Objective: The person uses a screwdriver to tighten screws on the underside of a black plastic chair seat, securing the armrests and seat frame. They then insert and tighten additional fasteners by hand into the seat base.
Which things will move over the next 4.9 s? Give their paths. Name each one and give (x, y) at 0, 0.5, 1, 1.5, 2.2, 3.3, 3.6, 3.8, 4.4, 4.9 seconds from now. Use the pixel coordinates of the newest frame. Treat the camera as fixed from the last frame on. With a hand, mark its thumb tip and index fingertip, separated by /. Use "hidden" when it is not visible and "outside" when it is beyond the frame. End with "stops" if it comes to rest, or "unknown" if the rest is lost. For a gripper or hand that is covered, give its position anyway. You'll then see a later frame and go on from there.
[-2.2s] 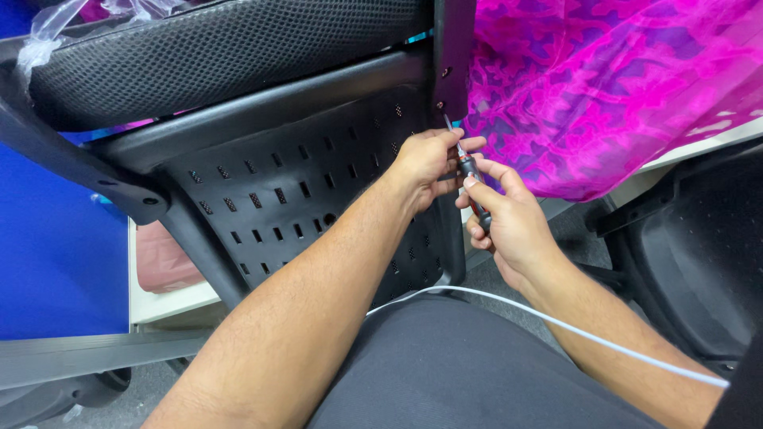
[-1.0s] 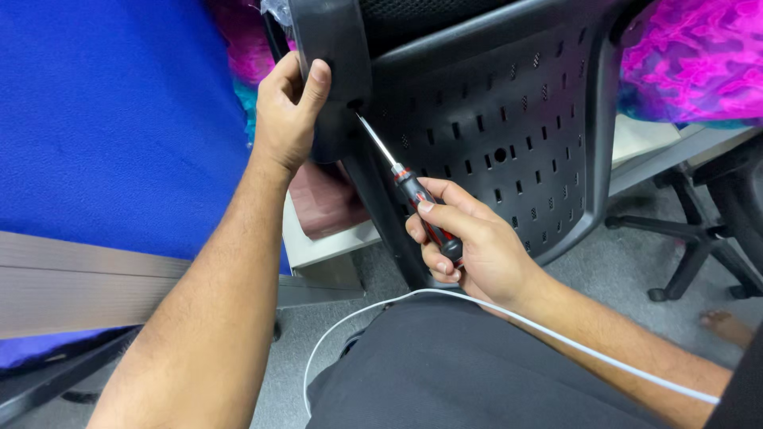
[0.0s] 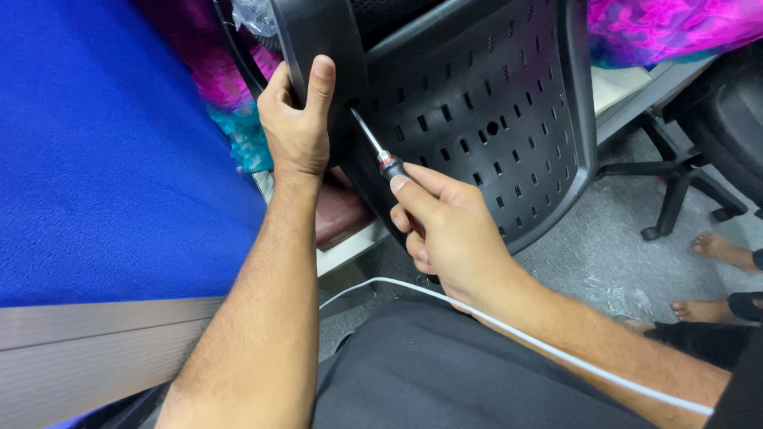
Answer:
black and red screwdriver: (395, 175) (403, 187) (397, 180) (399, 149) (395, 119) (405, 122) (398, 144) (396, 144) (390, 144) (376, 138)
left hand: (325, 61)/(323, 86) (333, 67)/(329, 87) (335, 63)/(331, 84) (320, 17)/(319, 62) outside/(307, 39) (324, 21)/(323, 53) (329, 30)/(321, 58) (316, 35)/(294, 45) (362, 98)/(380, 97) (348, 83)/(367, 98)
right hand: (402, 182)/(380, 183) (417, 187)/(393, 186) (409, 186)/(387, 174) (406, 180)/(405, 125) (401, 140)/(394, 93) (411, 149)/(405, 94) (412, 145)/(398, 113) (400, 163)/(395, 123) (420, 134)/(380, 150) (379, 151)/(368, 156)

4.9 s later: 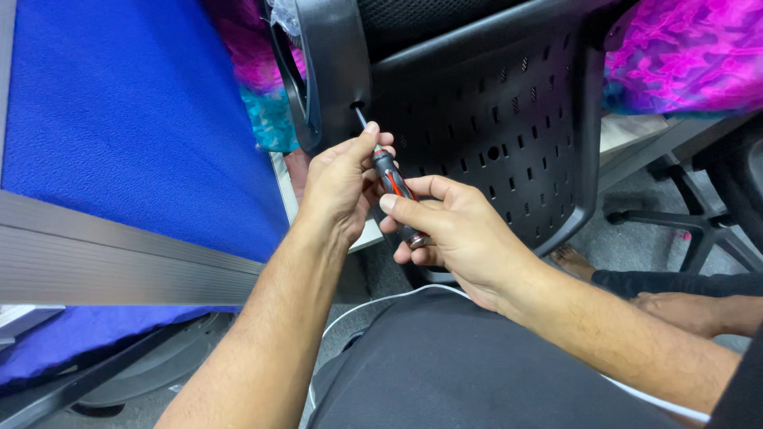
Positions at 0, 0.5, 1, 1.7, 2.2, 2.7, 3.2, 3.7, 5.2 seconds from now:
black and red screwdriver: (391, 179) (386, 175) (400, 173) (404, 163) (401, 173) (397, 176) (387, 169) (395, 169) (408, 167)
left hand: (371, 123)/(388, 138) (369, 116)/(394, 124) (344, 72)/(327, 66) (331, 63)/(306, 68) (382, 123)/(397, 135) (379, 117)/(397, 129) (366, 113)/(392, 114) (368, 107)/(390, 109) (365, 108)/(383, 109)
right hand: (393, 195)/(382, 197) (395, 189)/(377, 203) (420, 173)/(393, 189) (390, 179)/(398, 127) (383, 202)/(393, 143) (388, 224)/(398, 159) (412, 180)/(390, 187) (432, 173)/(394, 166) (425, 184)/(417, 158)

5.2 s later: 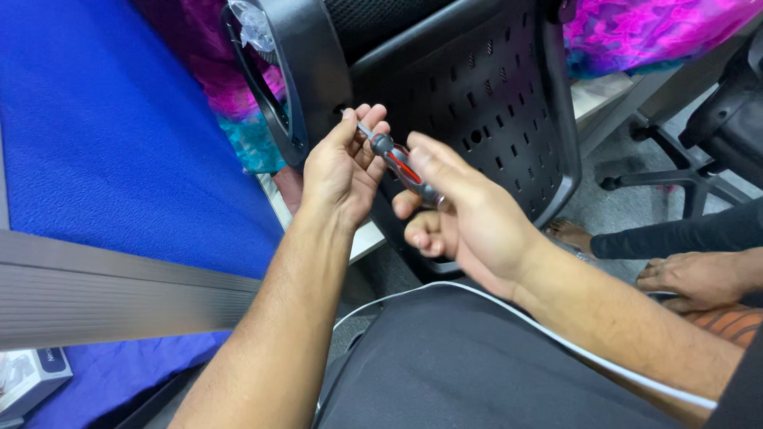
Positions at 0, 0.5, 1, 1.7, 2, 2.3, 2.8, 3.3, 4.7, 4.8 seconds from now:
black and red screwdriver: (397, 160) (392, 172) (403, 165) (398, 178) (406, 178) (409, 179) (400, 184) (404, 179) (370, 217) (372, 217)
left hand: (346, 108)/(365, 106) (351, 107)/(367, 109) (351, 111)/(370, 115) (350, 110)/(369, 110) (355, 118)/(375, 122) (350, 118)/(370, 120) (350, 117)/(370, 119) (351, 120)/(374, 124) (340, 176)/(347, 180) (341, 175)/(348, 180)
right hand: (414, 173)/(404, 148) (395, 190)/(396, 172) (397, 189)/(400, 119) (423, 173)/(387, 172) (411, 215)/(401, 164) (424, 179)/(400, 162) (396, 210)/(387, 161) (407, 224)/(405, 162) (377, 229)/(365, 230) (378, 225)/(365, 227)

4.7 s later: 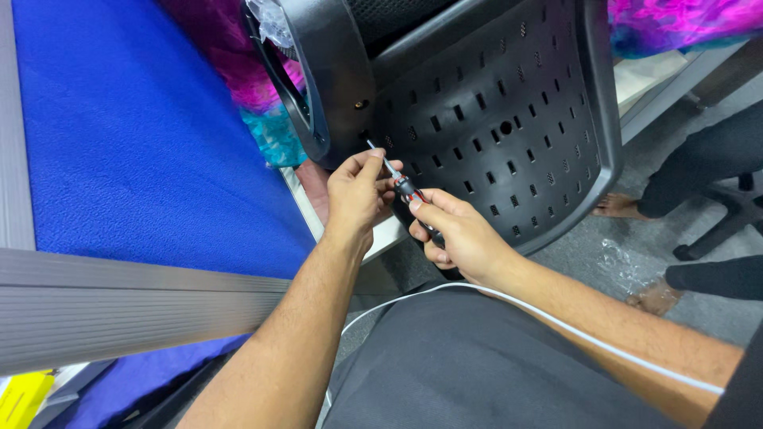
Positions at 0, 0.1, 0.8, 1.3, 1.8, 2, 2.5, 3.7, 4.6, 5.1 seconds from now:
left hand: (378, 151)/(384, 155) (379, 149)/(385, 155) (354, 138)/(318, 102) (374, 169)/(374, 170) (388, 154)/(402, 148) (393, 150)/(403, 155) (381, 148)/(395, 152) (384, 147)/(399, 155) (386, 148)/(403, 148) (385, 148)/(402, 149)
right hand: (418, 204)/(405, 206) (420, 200)/(405, 202) (425, 194)/(407, 200) (409, 217)/(416, 165) (422, 210)/(404, 177) (433, 227)/(428, 169) (434, 181)/(410, 164) (404, 205)/(404, 169) (413, 196)/(422, 168) (423, 199)/(427, 168)

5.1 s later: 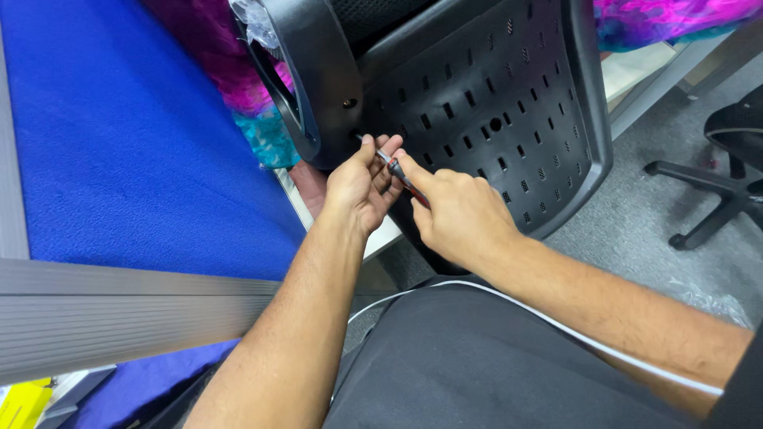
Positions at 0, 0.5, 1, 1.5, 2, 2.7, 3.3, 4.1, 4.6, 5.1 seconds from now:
right hand: (402, 188)/(406, 156) (400, 203)/(394, 155) (382, 187)/(388, 153) (393, 194)/(389, 160) (396, 186)/(388, 153) (399, 180)/(384, 164) (413, 169)/(386, 188) (394, 223)/(386, 165) (382, 218)/(380, 163) (400, 213)/(397, 165)

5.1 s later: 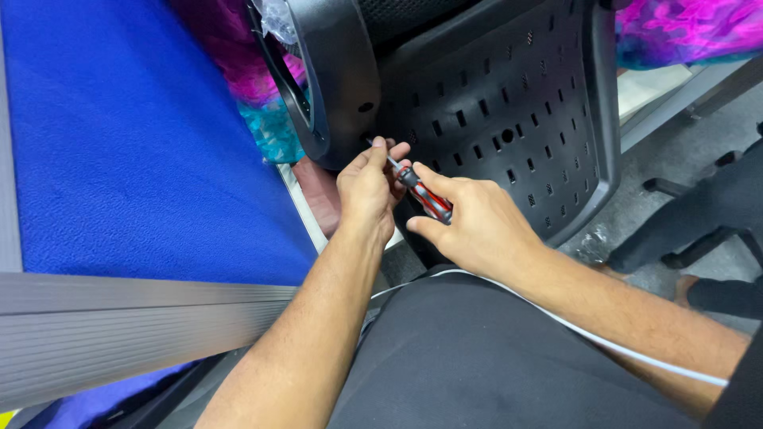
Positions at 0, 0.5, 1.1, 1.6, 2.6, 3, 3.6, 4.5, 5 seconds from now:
black and red screwdriver: (415, 185) (407, 187) (404, 183) (401, 194) (405, 175) (405, 185) (411, 185) (407, 189) (404, 191)
left hand: (379, 142)/(393, 144) (370, 141)/(385, 144) (371, 136)/(383, 139) (366, 145)/(381, 152) (367, 142)/(388, 139) (362, 140)/(378, 136) (370, 143)/(387, 139) (368, 136)/(385, 134) (367, 138)/(379, 138)
right hand: (408, 223)/(406, 174) (414, 233)/(418, 189) (405, 217)/(408, 201) (402, 237)/(402, 187) (414, 188)/(400, 167) (406, 192)/(392, 187) (409, 208)/(394, 186) (412, 185)/(379, 172) (408, 184)/(377, 188)

